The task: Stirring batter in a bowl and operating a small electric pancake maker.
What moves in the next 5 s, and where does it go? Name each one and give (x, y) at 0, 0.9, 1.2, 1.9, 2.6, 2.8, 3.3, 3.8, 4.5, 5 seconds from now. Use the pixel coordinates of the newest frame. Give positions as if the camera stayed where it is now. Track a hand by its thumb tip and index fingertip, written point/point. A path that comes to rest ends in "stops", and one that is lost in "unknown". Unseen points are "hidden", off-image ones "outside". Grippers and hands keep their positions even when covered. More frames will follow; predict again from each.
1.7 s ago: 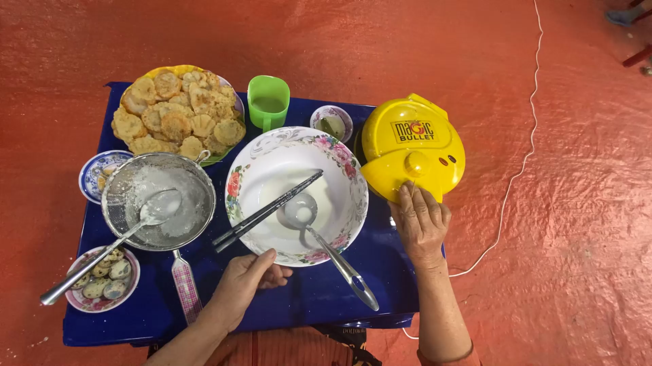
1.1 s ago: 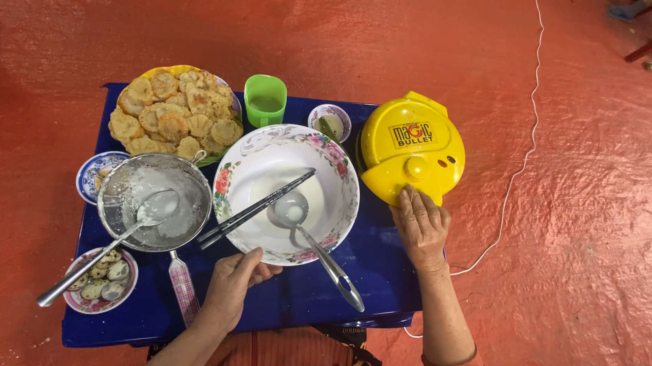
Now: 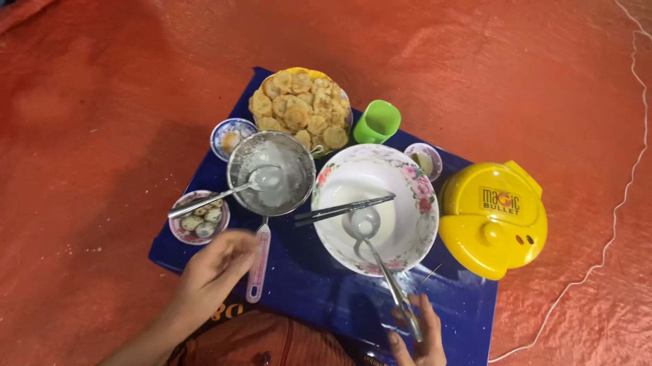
pair of black chopsticks: (344, 209) (308, 199) (301, 212) (364, 256) (404, 236) (400, 235) (380, 230) (390, 237) stops
metal ladle: (383, 267) (381, 249) (401, 240) (423, 250) stops
mesh strainer with pink handle: (270, 175) (270, 175) (270, 175) (270, 175) (270, 175) (270, 175) (270, 175) (270, 175) (283, 179) (385, 185)
left hand: (251, 256)/(257, 245) (288, 217)/(289, 203) (272, 234)/(271, 218) (346, 311)/(343, 287) (346, 329)/(357, 311) (251, 241)/(250, 224) (193, 210)/(193, 183) (200, 208)/(207, 199) (156, 205)/(179, 193) (199, 203)/(199, 197)
right hand: (390, 335)/(425, 298) (417, 282)/(417, 273) (428, 269)/(430, 262) (381, 312)/(374, 284) (382, 285)/(383, 257) (398, 277)/(408, 249) (394, 261)/(410, 233) (266, 272)/(271, 239) (313, 284)/(304, 282) (373, 284)/(392, 254)

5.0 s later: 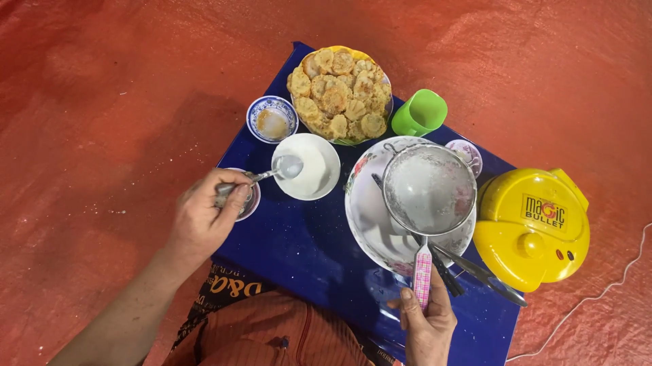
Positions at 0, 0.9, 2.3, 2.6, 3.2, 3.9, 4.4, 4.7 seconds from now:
mesh strainer with pink handle: (429, 191) (392, 190) (399, 192) (409, 195) (421, 194) (420, 193) (429, 195) (428, 196)
long metal spoon: (261, 176) (262, 167) (365, 193) (376, 192) (384, 222) (381, 203) (376, 213) (352, 190)
left hand: (244, 189)/(244, 182) (234, 162)/(246, 160) (359, 206)/(368, 191) (359, 206)/(371, 195) (373, 233)/(384, 227) (376, 220)/(386, 207) (356, 229)/(366, 222) (324, 187)/(338, 188)
right hand: (404, 290)/(425, 261) (395, 285)/(414, 260) (397, 288)/(416, 263) (406, 295)/(425, 268) (409, 295)/(433, 271) stops

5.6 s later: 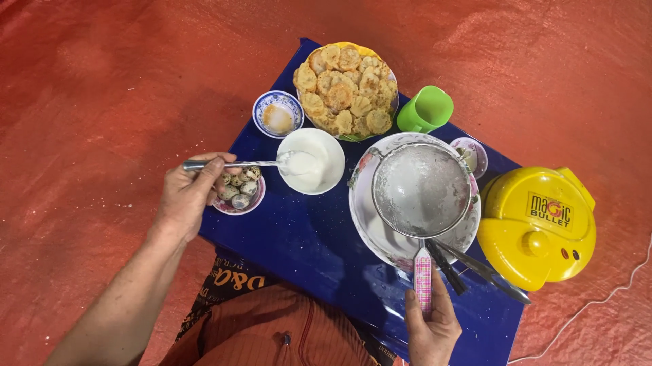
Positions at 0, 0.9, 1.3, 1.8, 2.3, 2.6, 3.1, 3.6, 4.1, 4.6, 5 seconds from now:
mesh strainer with pink handle: (421, 191) (404, 195) (407, 197) (405, 196) (406, 196) (411, 197) (417, 198) (415, 199) (424, 201) stops
long metal spoon: (253, 164) (243, 158) (351, 170) (373, 190) (379, 199) (383, 192) (384, 216) (381, 211) (330, 178) (261, 173) (267, 170)
left hand: (221, 161)/(232, 158) (210, 149)/(222, 149) (327, 163)/(338, 162) (354, 200)/(365, 190) (365, 215)/(377, 199) (370, 203)/(381, 191) (369, 232)/(383, 219) (359, 223)/(371, 211) (293, 175)/(306, 172) (238, 177)/(248, 172) (241, 169)/(250, 165)
right hand: (409, 292)/(435, 270) (402, 290)/(418, 265) (404, 296)/(421, 269) (401, 298)/(421, 271) (402, 300)/(422, 274) (404, 304)/(428, 277) (408, 301)/(431, 276) (405, 301)/(430, 278) stops

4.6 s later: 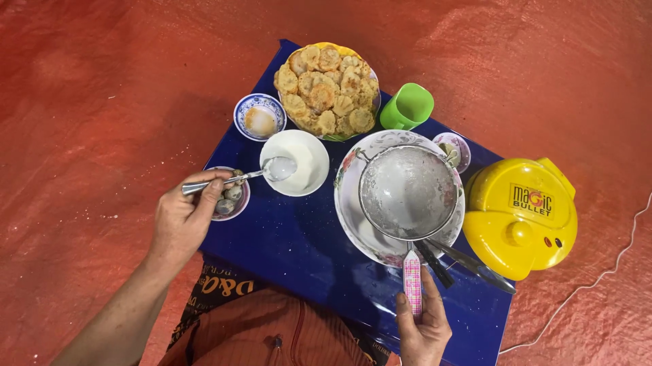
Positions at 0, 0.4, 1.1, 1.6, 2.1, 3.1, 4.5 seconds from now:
mesh strainer with pink handle: (409, 194) (408, 198) (400, 195) (395, 199) (395, 201) (400, 199) (407, 195)
long metal spoon: (242, 177) (249, 174) (216, 172) (227, 160) (344, 183) (371, 206) (256, 173)
left hand: (219, 182)/(229, 176) (223, 174)/(233, 169) (180, 167)/(191, 167) (192, 155)/(203, 153) (321, 179)/(328, 175) (354, 217)/(367, 208) (235, 179)/(243, 173)
right hand: (400, 296)/(425, 271) (399, 299)/(423, 275) (396, 296)/(417, 269) (394, 296)/(412, 269) (395, 301)/(413, 273) (396, 305)/(415, 280) (400, 295)/(423, 269)

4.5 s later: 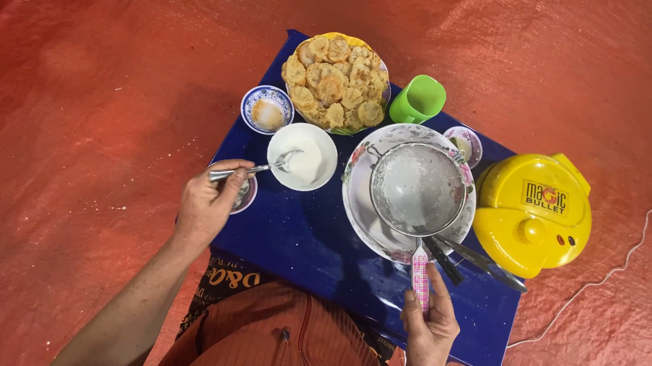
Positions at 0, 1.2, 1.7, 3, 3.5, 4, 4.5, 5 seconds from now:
long metal spoon: (265, 167) (239, 154) (357, 177) (379, 193) (382, 197) (370, 196) (253, 168) (249, 162)
left hand: (243, 173)/(251, 167) (203, 145)/(215, 144) (339, 181)/(348, 174) (366, 214)/(376, 207) (371, 216)/(382, 205) (349, 213)/(361, 202) (231, 175)/(238, 168) (215, 163)/(224, 157)

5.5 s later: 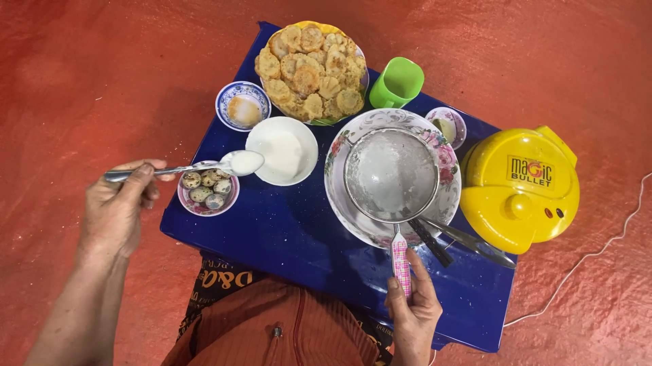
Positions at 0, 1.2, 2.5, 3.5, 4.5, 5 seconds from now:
mesh strainer with pink handle: (392, 177) (390, 179) (413, 173) (277, 144) stops
long metal spoon: (187, 169) (341, 182) (361, 197) (242, 162) stops
left hand: (149, 168)/(161, 163) (323, 192)/(332, 183) (345, 218)/(355, 206) (239, 231)/(235, 197) (251, 236)/(245, 193) (232, 236)/(237, 201)
right hand: (391, 281)/(411, 252) (388, 284)/(407, 255) (396, 280)/(422, 254) (294, 247)/(313, 213) (425, 280)/(433, 262) (432, 267)/(439, 251)

